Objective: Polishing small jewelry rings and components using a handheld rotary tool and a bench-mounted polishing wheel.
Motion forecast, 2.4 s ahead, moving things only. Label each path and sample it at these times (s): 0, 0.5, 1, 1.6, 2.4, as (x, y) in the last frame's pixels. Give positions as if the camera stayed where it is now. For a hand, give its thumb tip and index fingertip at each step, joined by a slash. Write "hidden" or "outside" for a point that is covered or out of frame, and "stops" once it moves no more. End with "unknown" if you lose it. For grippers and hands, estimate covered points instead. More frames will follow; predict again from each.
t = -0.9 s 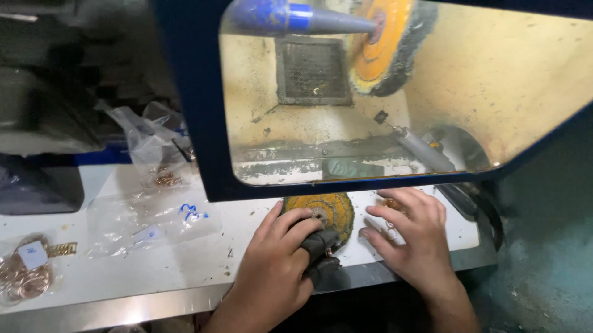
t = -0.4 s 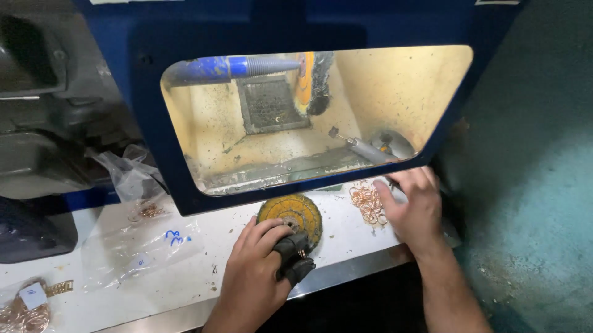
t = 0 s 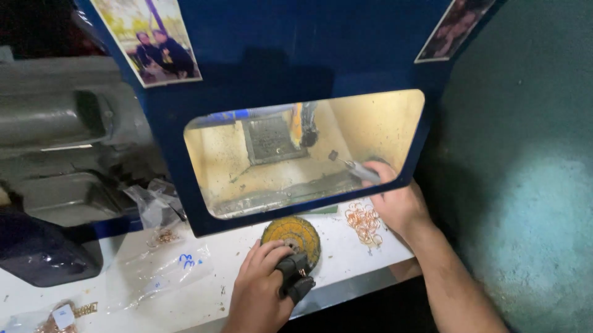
gray handheld rotary tool: (371, 176) (360, 221) (345, 221) (340, 232) (360, 243)
left hand: (304, 284)/(292, 269) (297, 290)/(294, 273) (302, 286)/(294, 278) (306, 277)/(303, 259) (297, 282)/(300, 267)
right hand: (369, 185)/(366, 167) (345, 235)/(361, 203) (335, 224)/(345, 202) (334, 239)/(340, 218) (356, 250)/(353, 229)

